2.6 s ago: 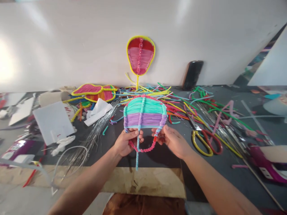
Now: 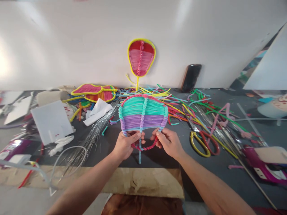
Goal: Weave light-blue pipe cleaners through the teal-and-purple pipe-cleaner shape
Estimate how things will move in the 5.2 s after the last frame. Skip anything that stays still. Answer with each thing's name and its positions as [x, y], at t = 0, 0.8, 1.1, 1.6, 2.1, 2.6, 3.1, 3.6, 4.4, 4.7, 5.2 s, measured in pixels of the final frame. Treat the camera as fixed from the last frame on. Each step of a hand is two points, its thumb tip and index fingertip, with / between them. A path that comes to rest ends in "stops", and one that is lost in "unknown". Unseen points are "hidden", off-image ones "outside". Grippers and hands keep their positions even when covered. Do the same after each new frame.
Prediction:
teal-and-purple pipe-cleaner shape: [143, 121] [115, 108] [111, 108] [116, 109] [143, 124] [139, 123] [122, 117] [143, 136] [144, 135] stops
light-blue pipe cleaner: hidden hidden hidden [172, 90] [165, 125] [184, 109] [183, 106] [173, 115] [150, 149] [147, 148] [145, 140]
left hand: [143, 134]/[141, 134] [117, 115]/[117, 114] [113, 115]/[113, 114] [118, 117]/[118, 116] [141, 132]/[141, 133] [133, 129]/[131, 127] [119, 132]/[118, 128] [130, 154]/[134, 153] [135, 149]/[137, 150] [133, 147]/[136, 148] [133, 145]/[134, 146]
right hand: [156, 131]/[153, 134] [156, 112]/[152, 109] [149, 105]/[145, 105] [167, 96]/[164, 94] [181, 128]/[173, 125] [196, 119]/[193, 114] [196, 119]/[192, 116] [195, 123]/[191, 122] [169, 148]/[170, 152] [167, 144]/[167, 148] [161, 140]/[159, 142]

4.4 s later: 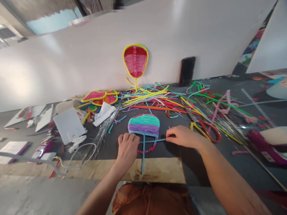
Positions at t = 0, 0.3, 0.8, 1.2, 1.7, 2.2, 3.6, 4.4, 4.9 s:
light-blue pipe cleaner: [150, 142] [147, 140] [145, 133] [143, 136] [138, 133] [139, 133] [143, 132] [146, 137] [147, 140]
left hand: [136, 142]/[139, 143] [135, 141]/[138, 142] [135, 138]/[136, 140] [134, 129]/[135, 130] [129, 126]/[129, 120] [129, 131]/[129, 129] [133, 135]/[137, 131] [133, 138]/[135, 139] [132, 137]/[133, 137]
right hand: [168, 138]/[169, 142] [165, 136]/[166, 139] [160, 132]/[159, 134] [155, 135]/[155, 135] [148, 134]/[149, 136] [152, 133]/[154, 134] [154, 132]/[154, 133] [166, 134]/[163, 137] [163, 142]/[155, 141]

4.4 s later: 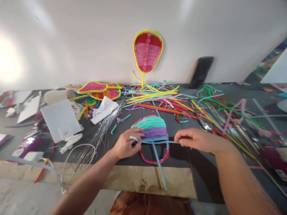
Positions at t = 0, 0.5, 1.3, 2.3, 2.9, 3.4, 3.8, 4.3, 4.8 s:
teal-and-purple pipe-cleaner shape: [152, 134] [150, 134] [149, 133] [146, 131] [146, 131] [146, 131] [145, 131] [144, 131] [142, 132]
light-blue pipe cleaner: [155, 142] [155, 146] [152, 140] [148, 138] [148, 134] [147, 138] [148, 135] [147, 132] [147, 133]
left hand: [139, 142]/[141, 143] [138, 140]/[140, 142] [141, 138]/[143, 138] [144, 135]/[143, 137] [146, 137]/[146, 138] [142, 141]/[143, 141] [143, 137]/[146, 138] [144, 136]/[144, 139] [143, 135]/[146, 137]
right hand: [179, 142]/[175, 144] [173, 149]/[164, 147] [162, 141]/[159, 141] [156, 136]/[152, 136] [153, 133]/[152, 136] [155, 133]/[152, 135] [154, 137]/[149, 136] [150, 134]/[147, 135] [147, 135]/[144, 130]

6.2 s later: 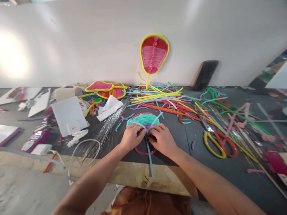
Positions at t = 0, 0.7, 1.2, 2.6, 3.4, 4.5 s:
light-blue pipe cleaner: [149, 128] [146, 126] [147, 130] [145, 133] [148, 131] [149, 133]
left hand: [145, 129]/[144, 132] [143, 128]/[144, 131] [142, 128]/[143, 132] [134, 128]/[135, 131] [144, 138]/[149, 135] [142, 140]/[149, 136]
right hand: [150, 136]/[148, 135] [150, 133]/[147, 125] [154, 131]/[149, 124] [153, 134]/[150, 136] [153, 135]/[150, 136] [162, 131]/[158, 134]

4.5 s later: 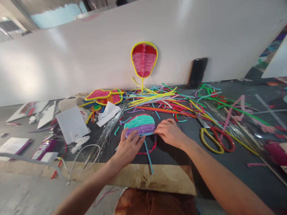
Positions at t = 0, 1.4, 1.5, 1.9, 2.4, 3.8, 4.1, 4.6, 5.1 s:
left hand: [139, 142]/[146, 137] [132, 137]/[136, 136] [132, 136]/[134, 136] [129, 137]/[132, 138] [125, 136]/[127, 139] [125, 146]/[129, 143] [126, 146]/[128, 146] [146, 153]/[144, 138] [146, 152]/[145, 137]
right hand: [158, 131]/[155, 135] [149, 140]/[143, 138] [149, 140]/[143, 138] [148, 141]/[142, 138] [149, 141]/[142, 137] [148, 141]/[142, 137] [148, 141]/[142, 138] [150, 140]/[146, 139] [152, 139]/[146, 137]

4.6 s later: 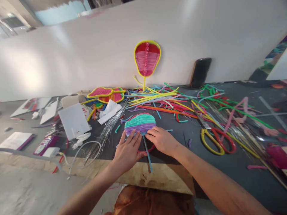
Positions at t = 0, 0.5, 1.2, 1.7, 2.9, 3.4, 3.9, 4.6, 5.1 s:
light-blue pipe cleaner: [143, 134] [144, 133] [148, 132] [148, 132] [137, 136] [140, 136] [138, 136] [137, 138] [141, 137]
left hand: [146, 151]/[144, 136] [146, 151]/[145, 136] [149, 145]/[148, 134] [153, 147]/[152, 134] [149, 147]/[157, 135] unknown
right hand: [151, 139]/[147, 138] [152, 138]/[146, 135] [159, 128]/[156, 128] [160, 132]/[159, 134] [159, 131]/[157, 130] [159, 132]/[157, 132] [159, 132]/[157, 132] [160, 133]/[158, 130] [157, 137]/[161, 139]

